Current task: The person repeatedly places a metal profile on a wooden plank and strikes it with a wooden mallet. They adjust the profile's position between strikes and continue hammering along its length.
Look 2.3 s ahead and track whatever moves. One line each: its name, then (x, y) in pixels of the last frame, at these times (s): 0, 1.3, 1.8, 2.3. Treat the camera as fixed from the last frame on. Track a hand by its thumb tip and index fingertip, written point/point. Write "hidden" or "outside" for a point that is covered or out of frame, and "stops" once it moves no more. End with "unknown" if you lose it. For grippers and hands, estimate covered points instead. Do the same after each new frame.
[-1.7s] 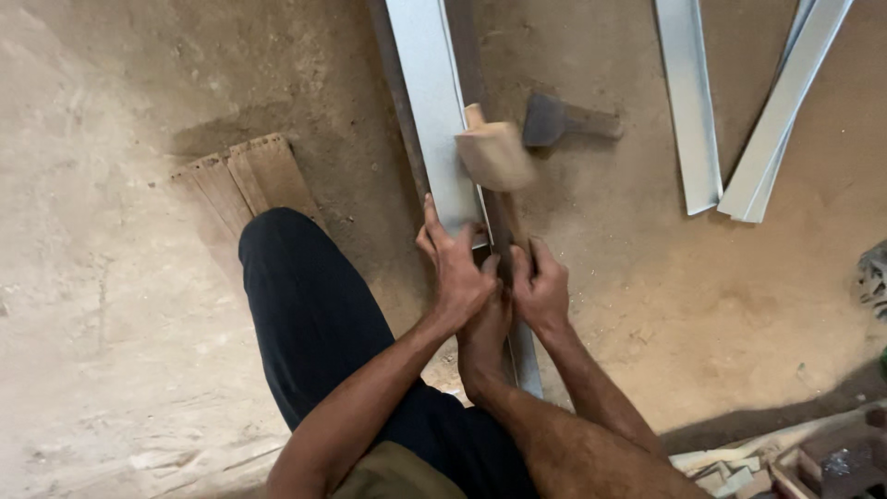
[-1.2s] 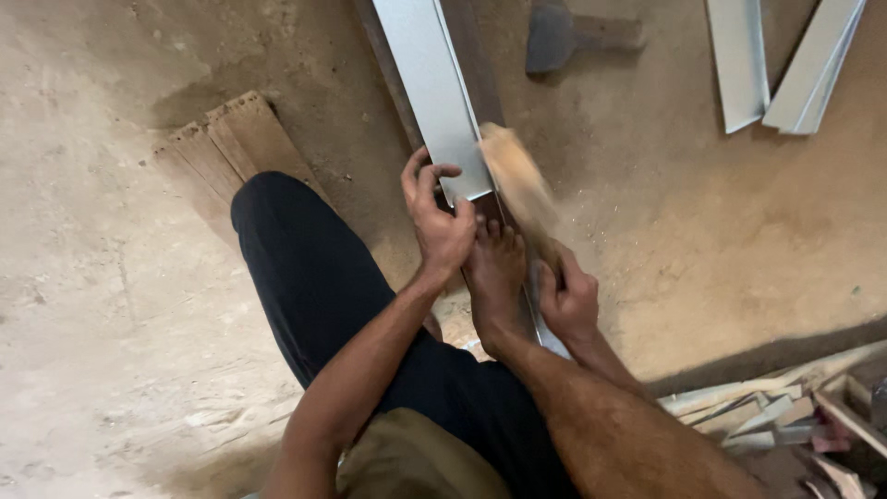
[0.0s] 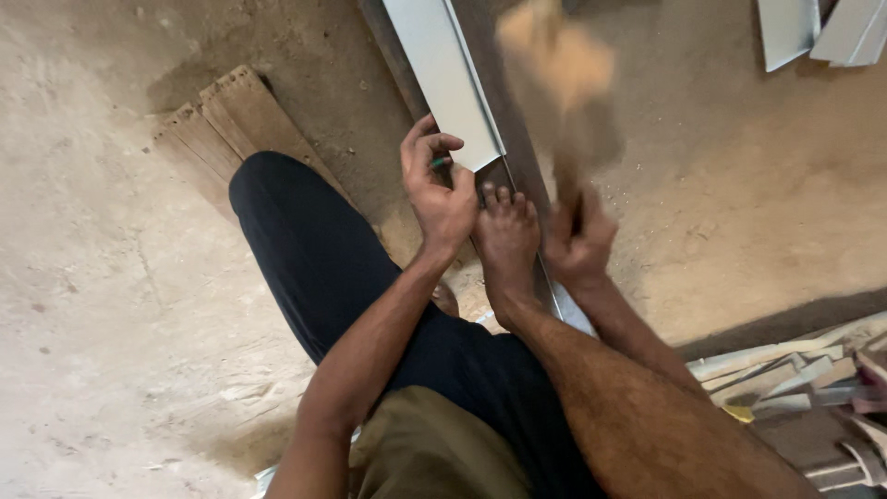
wooden mallet: (561, 97) (586, 234) outside outside
long silver metal profile: (427, 35) outside outside outside
left hand: (455, 166)/(457, 146) outside unknown
right hand: (550, 194)/(555, 178) (520, 241)/(513, 196) outside outside

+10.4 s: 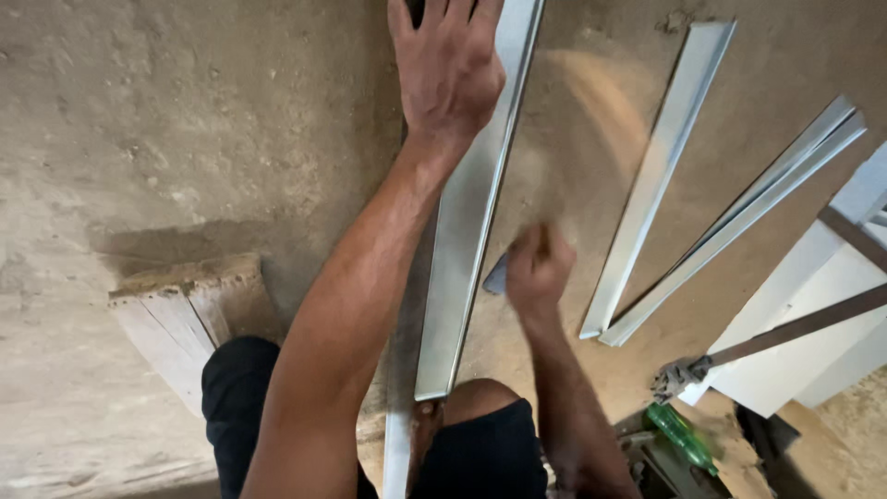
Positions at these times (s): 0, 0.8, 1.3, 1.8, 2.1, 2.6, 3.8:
wooden mallet: (589, 125) outside (800, 1) (471, 353) (468, 393) stops
long silver metal profile: (474, 180) (477, 160) (473, 169) (453, 250) (446, 251) (459, 274) (432, 253)
wide-bladed iron chisel: (499, 276) (499, 276) (499, 276) (499, 276) (499, 276) (502, 268) (509, 311)
left hand: (464, 34)/outside (470, 22)/outside (472, 21)/outside (487, 145)/(476, 84) (474, 249)/(417, 194) (468, 263)/(470, 224) (435, 248)/(430, 199)
right hand: (547, 243)/(536, 254) (585, 116)/(572, 112) (625, 96)/(594, 131) (468, 381)/(474, 375) (531, 296)/(570, 276) (506, 296)/(522, 284) (497, 305)/(517, 308)

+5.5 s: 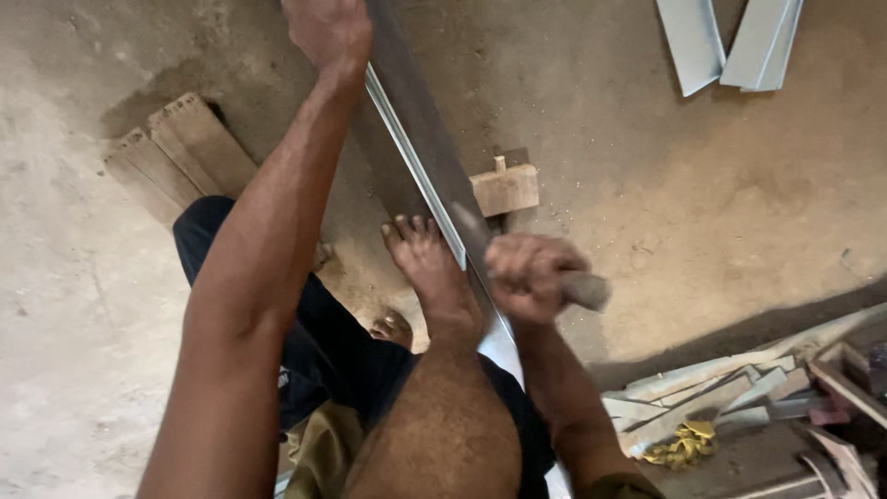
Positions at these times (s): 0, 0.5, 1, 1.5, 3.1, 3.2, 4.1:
long silver metal profile: hidden hidden (391, 116) (406, 143) hidden hidden outside
wide-bladed iron chisel: (527, 261) (520, 235) (497, 252) (531, 258) (488, 182) (418, 132) (360, 37)
right hand: (521, 240)/(522, 260) (518, 239)/(525, 254) (506, 233)/(512, 246) (495, 240)/(509, 252) (469, 151)/(472, 164) (461, 132)/(464, 142) (365, 13)/(370, 29)

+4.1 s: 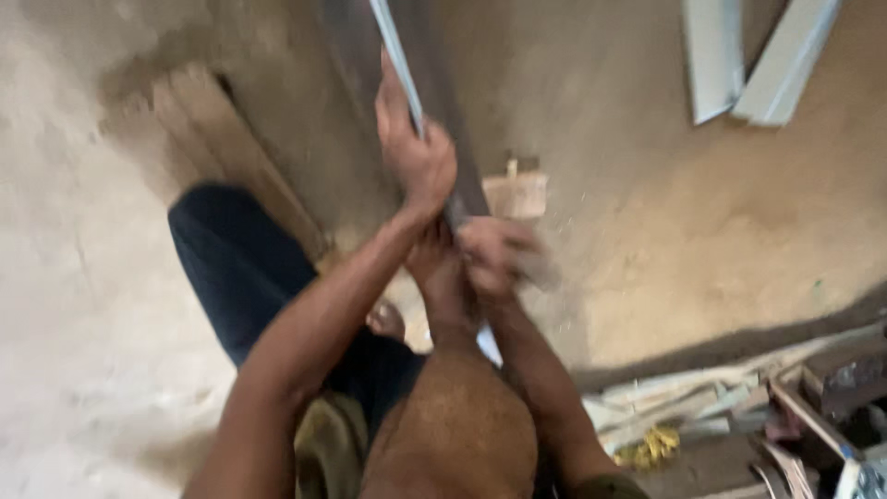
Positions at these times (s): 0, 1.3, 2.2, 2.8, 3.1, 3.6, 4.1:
long silver metal profile: (441, 173) (425, 129) (421, 107) (417, 102) (414, 99) (430, 114) (453, 114)
wide-bladed iron chisel: (492, 247) (468, 109) (452, 26) outside outside outside (521, 9)
left hand: (423, 117)/(387, 54) (416, 92)/(387, 42) (411, 78)/(381, 26) (407, 75)/(377, 25) (408, 73)/(375, 21) (418, 72)/(375, 16) (454, 60)/outside
right hand: (497, 230)/(499, 241) (490, 94)/(490, 115) (467, 4)/(469, 14) outside outside outside (483, 265)/(521, 220)

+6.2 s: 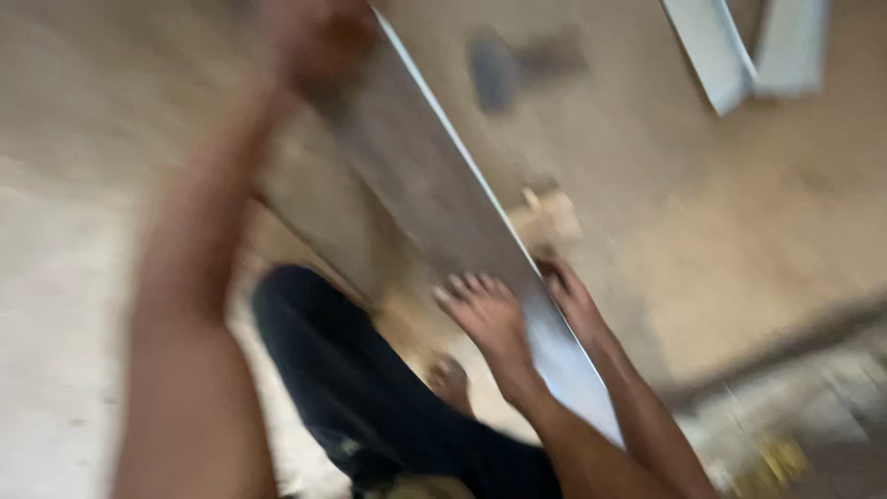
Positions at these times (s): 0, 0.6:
long silver metal profile: (485, 187) (466, 146)
left hand: (389, 34)/(389, 5) (401, 9)/outside
right hand: (546, 278)/(539, 259) (520, 253)/(519, 235)

